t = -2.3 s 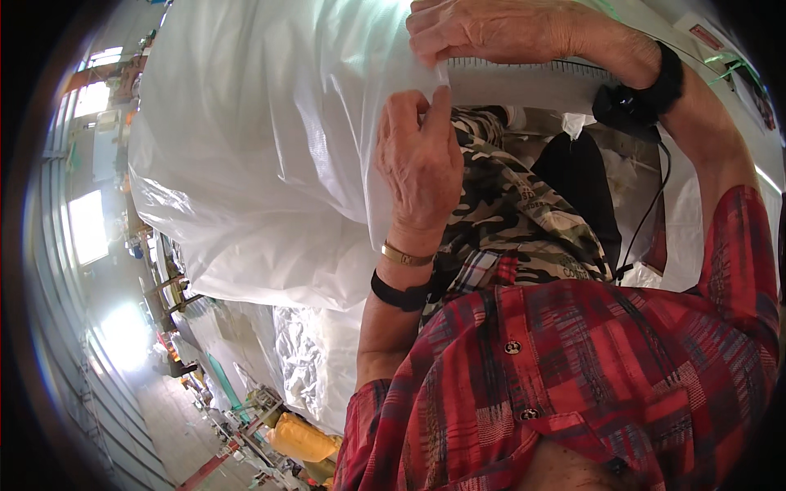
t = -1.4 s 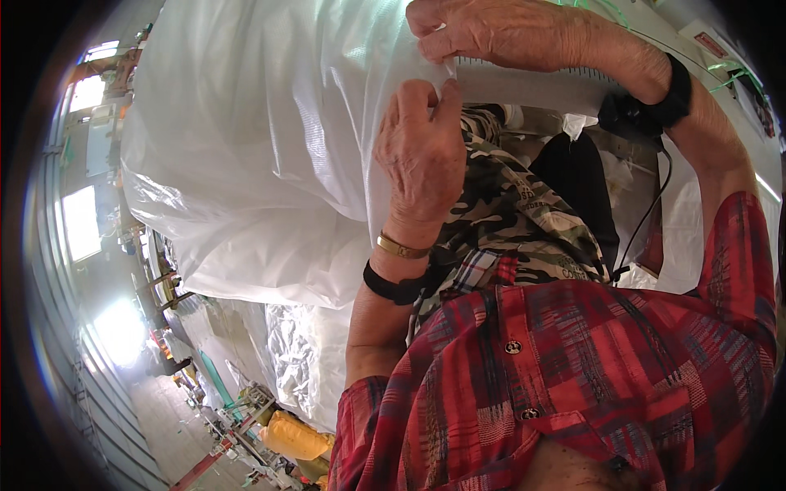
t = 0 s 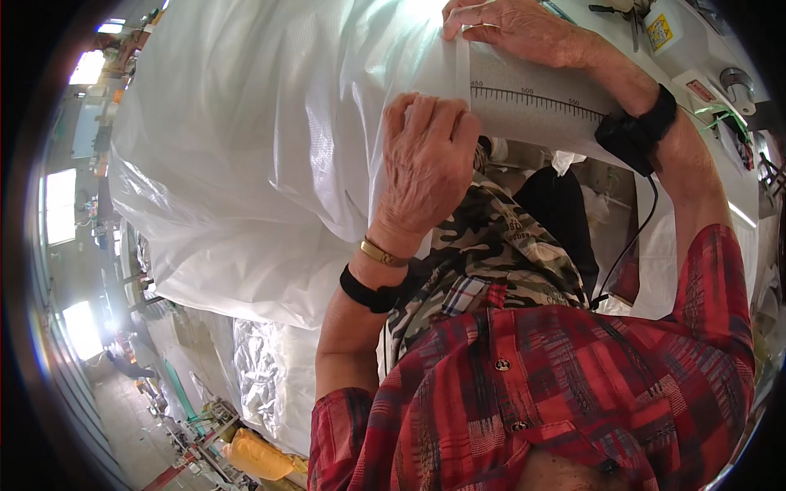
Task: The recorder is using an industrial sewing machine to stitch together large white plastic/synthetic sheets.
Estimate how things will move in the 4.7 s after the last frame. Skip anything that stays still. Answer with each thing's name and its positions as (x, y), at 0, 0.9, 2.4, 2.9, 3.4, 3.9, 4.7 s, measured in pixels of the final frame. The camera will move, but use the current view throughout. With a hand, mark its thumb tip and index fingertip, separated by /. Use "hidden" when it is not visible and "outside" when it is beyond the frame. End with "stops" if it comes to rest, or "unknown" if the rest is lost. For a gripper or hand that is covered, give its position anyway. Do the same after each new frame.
white woven sack with stitched plastic liner: (264, 153) (261, 151) (250, 58) (232, 109) (238, 111) (246, 91) (237, 106)
left hand: (465, 136)/(465, 122) (473, 128)/(471, 126) (450, 52)/(448, 51) (455, 53)/(459, 37) (452, 57)/(448, 54) (449, 75)/(446, 74) (455, 32)/(454, 29)
right hand: (467, 37)/(457, 37) (469, 40)/(478, 19) (465, 43)/(460, 32) (477, 43)/(466, 31) (475, 44)/(465, 32) (473, 43)/(465, 36) (471, 43)/(465, 27)

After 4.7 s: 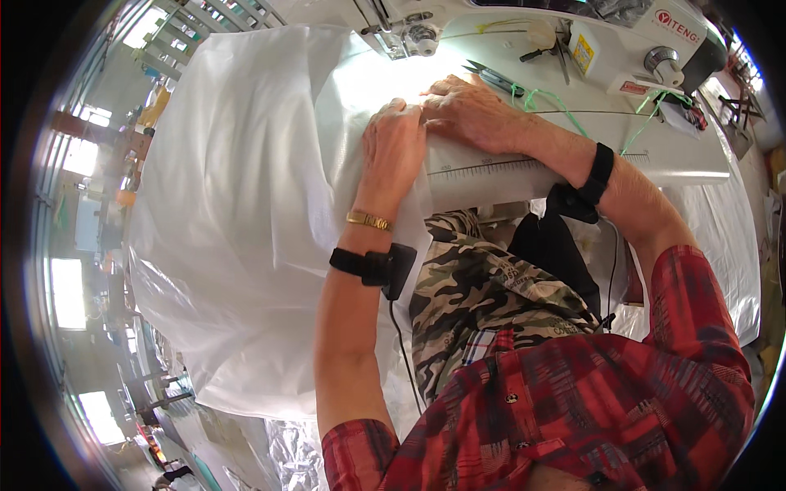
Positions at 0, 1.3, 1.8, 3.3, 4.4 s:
white woven sack with stitched plastic liner: (246, 221) (252, 219) (247, 221) (249, 245) (255, 250)
black thread snips: (494, 79) (494, 79) (494, 79) (482, 88) (447, 95)
left hand: (417, 122)/(415, 118) (412, 107)/(407, 103) (409, 115)/(406, 111) (370, 100)/(366, 94) (383, 114)/(378, 113)
right hand: (433, 129)/(424, 114) (427, 62)/(433, 53) (427, 60)/(430, 51) (487, 98)/(495, 86) (455, 100)/(458, 95)

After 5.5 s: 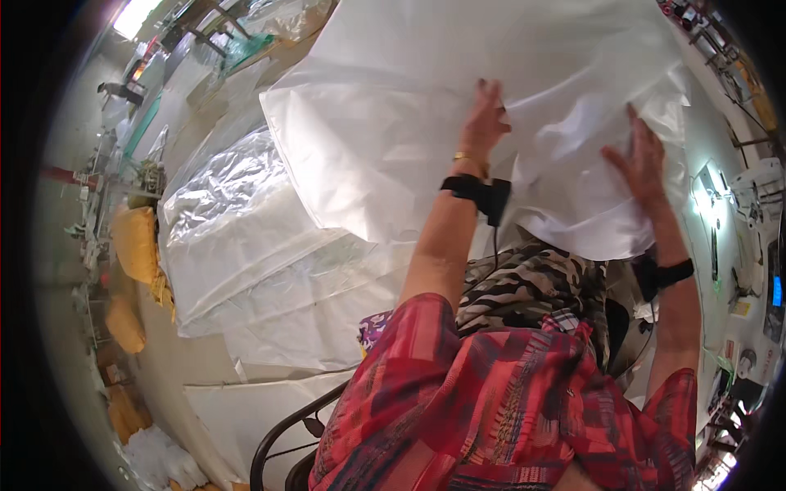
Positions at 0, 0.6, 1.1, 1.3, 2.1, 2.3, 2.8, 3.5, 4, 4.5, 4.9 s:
white woven sack with stitched plastic liner: (473, 117) (413, 135) (246, 315) (261, 309) (261, 309) (261, 309) (261, 309) (261, 309) (261, 309) hidden hidden
white woven sack: hidden hidden (507, 102) (507, 102) (507, 102) (504, 99) (507, 105) (512, 111) (589, 161) (627, 257) (595, 255)
left hand: (491, 98)/(481, 84) (298, 210)/(292, 205) (196, 301)/(190, 300) (218, 252)/(212, 243) (448, 133)/(442, 131) (446, 129)/(443, 128) (439, 125)/(436, 124) (429, 106)/(428, 108) (493, 218)/(493, 221) (428, 314)/(429, 305) (582, 311)/(603, 274)
right hand: (607, 143)/(633, 107) (640, 183)/(642, 158) (650, 156)/(650, 141) (649, 156)/(651, 138) (655, 164)/(659, 143) (656, 165)/(659, 144) (658, 165)/(658, 145) (654, 166)/(657, 146) (552, 215)/(550, 192) (608, 246)/(609, 239) (612, 272)/(616, 275)

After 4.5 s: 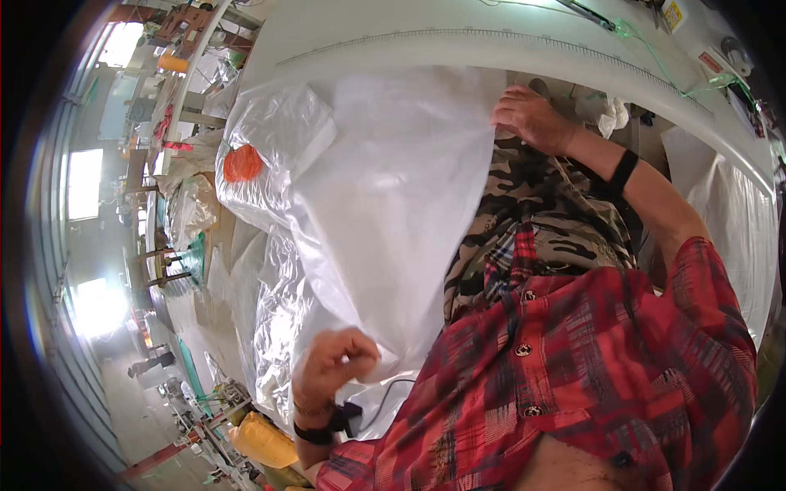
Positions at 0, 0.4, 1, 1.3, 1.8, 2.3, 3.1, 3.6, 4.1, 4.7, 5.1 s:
white woven sack: (393, 209) (421, 204) (505, 192) (489, 185) (286, 167) (196, 172) (574, 126) (467, 90) (506, 157) (486, 156) (543, 109)
left hand: (372, 361)/(373, 352) (507, 226)/(485, 180) (486, 121)/(488, 127) outside unknown
right hand: (501, 128)/(495, 122) (508, 156)/(517, 152) (532, 118)/(527, 93) (509, 126)/(523, 75) (520, 119)/(548, 95) (479, 69)/(495, 44) (631, 76)/(595, 98) (714, 160)/(699, 160) (689, 199)/(700, 193) (591, 245)/(586, 214) (665, 187)/(667, 202)

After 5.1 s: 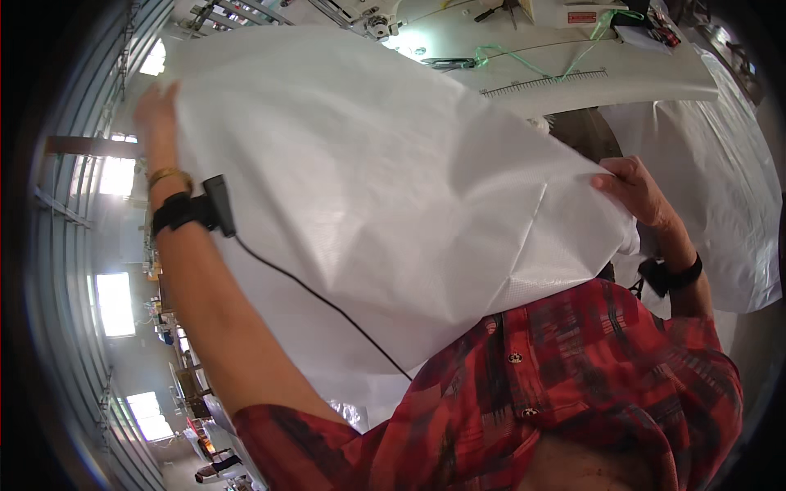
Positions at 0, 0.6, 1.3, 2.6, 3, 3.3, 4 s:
white woven sack: (381, 209) (420, 193) (344, 245) (383, 232) stops
clear plastic liner: hidden (267, 260) (267, 260) (262, 282) (236, 348) (268, 338) (264, 280)
left hand: (160, 91)/(150, 94) (321, 138)/(315, 131) (278, 271)/(280, 270) (279, 285)/(277, 282) (229, 259)/(215, 256) (278, 192)/(246, 197) (170, 139)/(178, 154)
right hand: (586, 180)/(603, 191) (598, 177)/(601, 163) (346, 124)/(335, 113) (348, 117)/(335, 109) (340, 121)/(328, 104) (347, 175)/(333, 153) (331, 190)/(301, 129)

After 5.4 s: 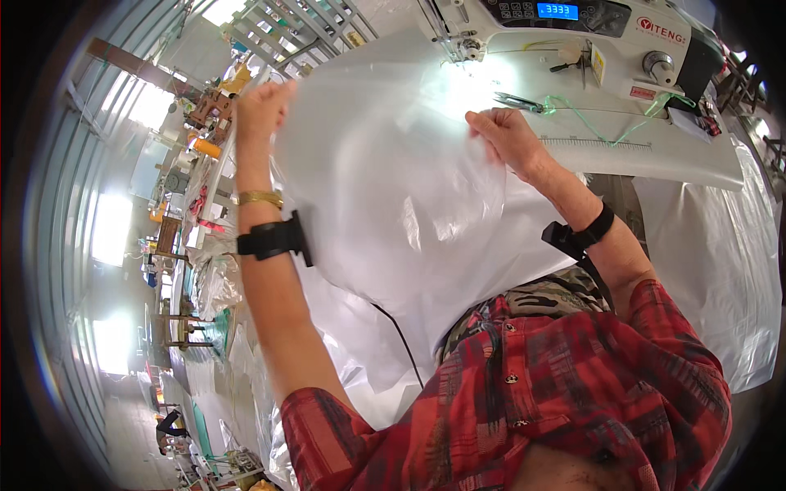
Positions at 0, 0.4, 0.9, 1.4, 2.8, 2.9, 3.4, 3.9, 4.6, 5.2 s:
white woven sack: (436, 233) (436, 233) (436, 233) (429, 211) (433, 207) (433, 209) (464, 207) (461, 219) (448, 235) (459, 234)
clear plastic liner: (393, 203) (406, 210) (405, 217) (401, 218) (417, 205) (415, 205) (434, 204) (431, 215) (429, 231) (440, 235)
left hand: (294, 82)/(288, 100) (336, 152)/(335, 161) (347, 136)/(346, 140) (389, 100)/(382, 93) (390, 98)/(384, 109) (386, 102)/(381, 111) (412, 102)/(408, 106) (439, 92)/(415, 100) (434, 88)/(423, 113) (457, 88)/(460, 111)
right hand: (464, 117)/(470, 141) (457, 134)/(458, 126) (450, 132)/(462, 134) (457, 140)/(467, 139) (487, 161)/(495, 160) (489, 179)/(496, 173) (430, 93)/(456, 79) (429, 81)/(448, 101) (458, 131)/(455, 106) (484, 140)/(468, 104)

